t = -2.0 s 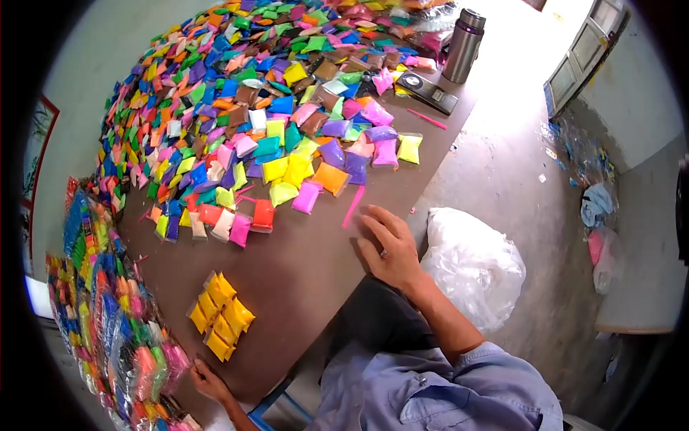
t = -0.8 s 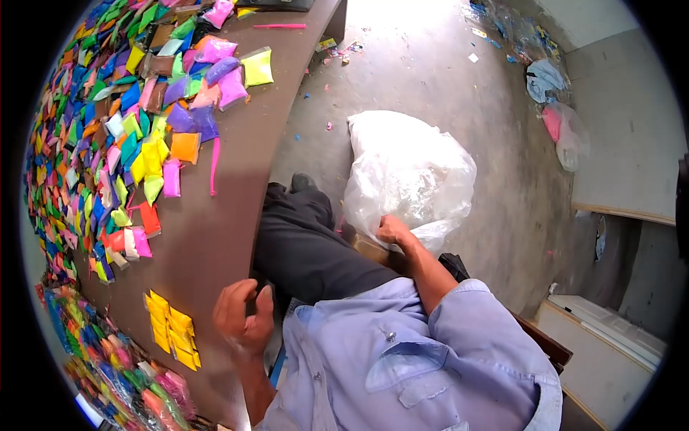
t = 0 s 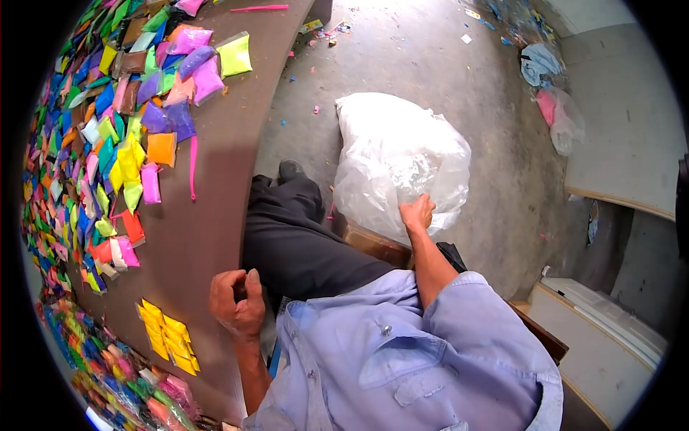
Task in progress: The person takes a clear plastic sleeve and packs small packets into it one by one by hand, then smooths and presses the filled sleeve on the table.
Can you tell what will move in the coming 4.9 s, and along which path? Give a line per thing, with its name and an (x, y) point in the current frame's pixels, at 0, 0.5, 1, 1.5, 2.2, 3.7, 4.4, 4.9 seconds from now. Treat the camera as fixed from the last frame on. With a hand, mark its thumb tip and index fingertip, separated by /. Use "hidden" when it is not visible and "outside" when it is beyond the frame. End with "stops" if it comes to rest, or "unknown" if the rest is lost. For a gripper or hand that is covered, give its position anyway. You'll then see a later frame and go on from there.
clear plastic sleeve: hidden hidden hidden hidden hidden (330, 218) (232, 260) (252, 263)
large white plastic bag: (403, 167) (404, 170) (402, 245) (412, 215) (325, 294) stops
left hand: (252, 272)/(242, 274) (251, 272)/(243, 274) (251, 274)/(243, 276) (251, 274)/(244, 277) (250, 269)/(243, 275) (277, 299)/(240, 242) (225, 307)/(224, 298) (309, 328)/(242, 308)
right hand: (406, 204)/(420, 200) (418, 192)/(422, 191) (447, 156)/(448, 154) (433, 168)/(433, 169) (415, 194)/(415, 190) (439, 202)/(425, 215) (356, 161)/(354, 145) (294, 241)/(273, 242)

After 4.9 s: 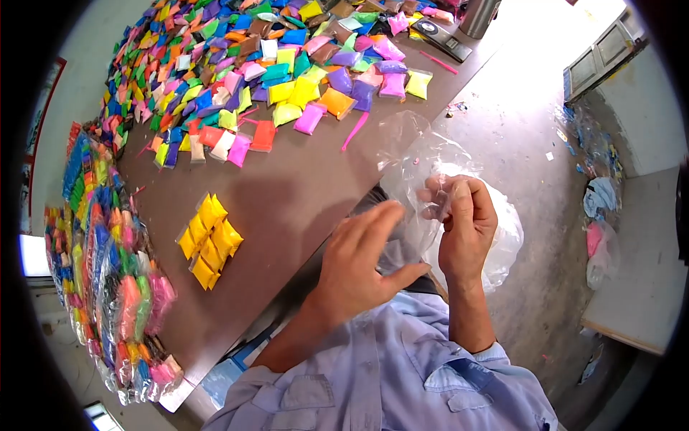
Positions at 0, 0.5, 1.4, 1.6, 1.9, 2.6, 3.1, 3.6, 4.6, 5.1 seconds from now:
clear plastic sleeve: (420, 189) (421, 197) (417, 216) (410, 226) (412, 235) (402, 232) (404, 221) (397, 218) (377, 216) (389, 210)
left hand: (417, 260)/(401, 208) (392, 264)/(379, 259) (384, 293)/(379, 286) (377, 296)/(373, 285) (354, 278)/(346, 267) (355, 250)/(349, 254) (376, 241)/(368, 227) (347, 213)/(343, 212) (295, 164)/(319, 168) (309, 166)/(313, 161)
right hand: (462, 184)/(443, 182) (472, 171)/(460, 162) (483, 167)/(475, 160) (465, 178)/(458, 172) (463, 183)/(455, 180) (460, 184)/(454, 183) (455, 176)/(445, 172) (463, 177)/(456, 171) (426, 171)/(416, 167) (447, 161)/(437, 157)

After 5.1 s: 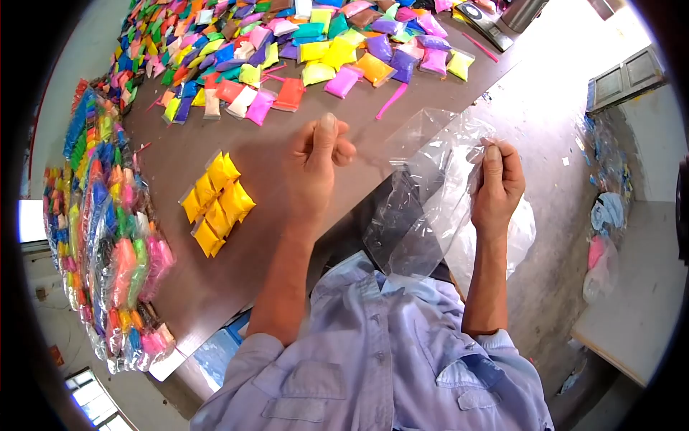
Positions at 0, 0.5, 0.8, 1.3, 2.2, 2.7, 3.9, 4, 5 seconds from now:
clear plastic sleeve: (425, 189) (428, 195) (427, 196) (414, 168) (347, 162) (319, 166) (260, 138) (268, 134) (268, 154)
left hand: (344, 130)/(347, 125) (393, 197)/(393, 201) (377, 203)/(384, 207) (332, 223)/(343, 225) (349, 256)/(343, 223) (342, 260)/(333, 244) (321, 191)/(309, 186) (316, 182)/(312, 177) (233, 194)/(225, 187)
right hand: (492, 147)/(482, 141) (496, 143)/(488, 136) (496, 141)/(490, 133) (493, 124)/(485, 116) (403, 86)/(396, 83) (352, 85)/(346, 102) (308, 161)/(305, 135) (326, 182)/(325, 163) (322, 189)/(329, 161)

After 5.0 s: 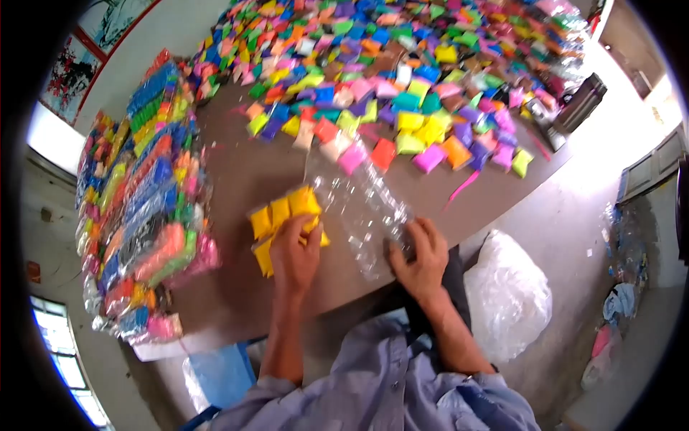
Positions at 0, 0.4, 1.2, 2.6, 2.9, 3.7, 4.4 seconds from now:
clear plastic sleeve: (357, 203) (361, 204) (367, 196) (375, 194) (376, 192) stops
small yellow packet: (317, 234) (313, 234) (383, 227) (405, 228) stops
left hand: (317, 228)/(311, 219) (311, 238)/(300, 226) (387, 230)/(371, 223) (397, 234)/(397, 223) stops
right hand: (396, 246)/(410, 224) (396, 246)/(410, 224) (410, 235)/(417, 227) (429, 224)/(431, 208) (438, 235)/(439, 224) (442, 238)/(438, 243) (448, 239)/(445, 236)

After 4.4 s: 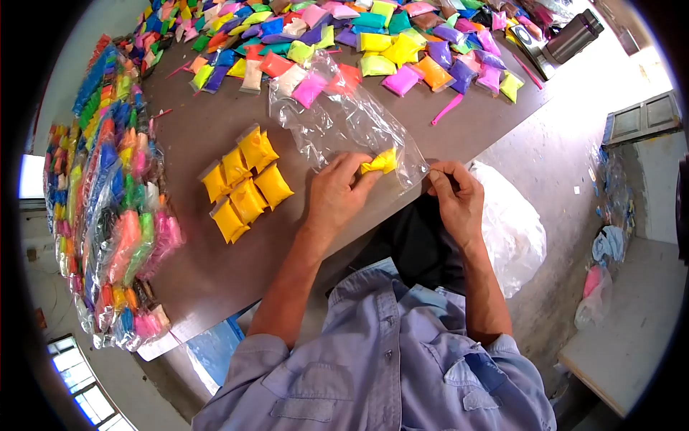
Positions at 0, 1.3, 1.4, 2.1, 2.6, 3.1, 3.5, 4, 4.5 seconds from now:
clear plastic sleeve: (347, 124) (360, 110) (356, 112) (343, 119) (340, 116) (344, 116) (334, 132) stops
small yellow packet: (380, 163) (394, 164) (390, 164) (388, 169) (391, 170) stops
small yellow packet: (273, 186) (273, 186) (273, 186) (273, 186) (273, 186) (273, 186) (273, 186) (291, 201) (340, 164)
left hand: (378, 173)/(367, 161) (382, 178)/(380, 163) (378, 179)/(379, 163) (379, 180)/(381, 164) (385, 181)/(387, 164) (383, 187)/(386, 172) (311, 185)/(304, 171) (290, 197)/(275, 178) (339, 168)/(321, 157)
right hand: (434, 173)/(430, 170) (394, 182)/(398, 172) (396, 179)/(400, 169) (398, 162)/(396, 137) (405, 152)/(403, 134) stops

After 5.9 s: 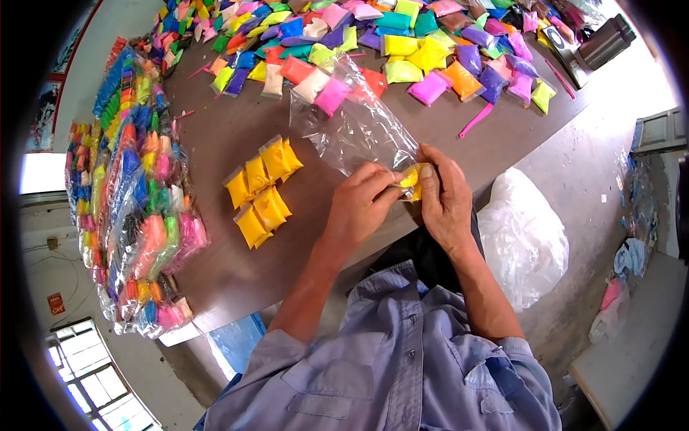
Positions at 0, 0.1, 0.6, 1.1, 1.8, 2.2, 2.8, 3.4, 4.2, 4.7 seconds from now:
clear plastic sleeve: (355, 129) (357, 129) (357, 140) (362, 144) (357, 139) (353, 136) (351, 137) (349, 145) stops
small yellow packet: (410, 178) (411, 177) (408, 179) (408, 183) (406, 187) (406, 193) stops
small yellow packet: (272, 209) (272, 209) (271, 209) (270, 208) (358, 160) (391, 176) (400, 174) stops
small yellow packet: (253, 226) (253, 226) (253, 226) (253, 226) (253, 226) (253, 226) (253, 226) (253, 226) (258, 241) (337, 163)
left hand: (397, 190)/(396, 176) (393, 189)/(395, 175) (310, 192)/(305, 181) (274, 214)/(260, 193) (367, 166)/(345, 159) (386, 188)/(378, 168) (388, 185)/(387, 165) (355, 215)/(346, 196) (257, 230)/(246, 221) (334, 162)/(327, 153)

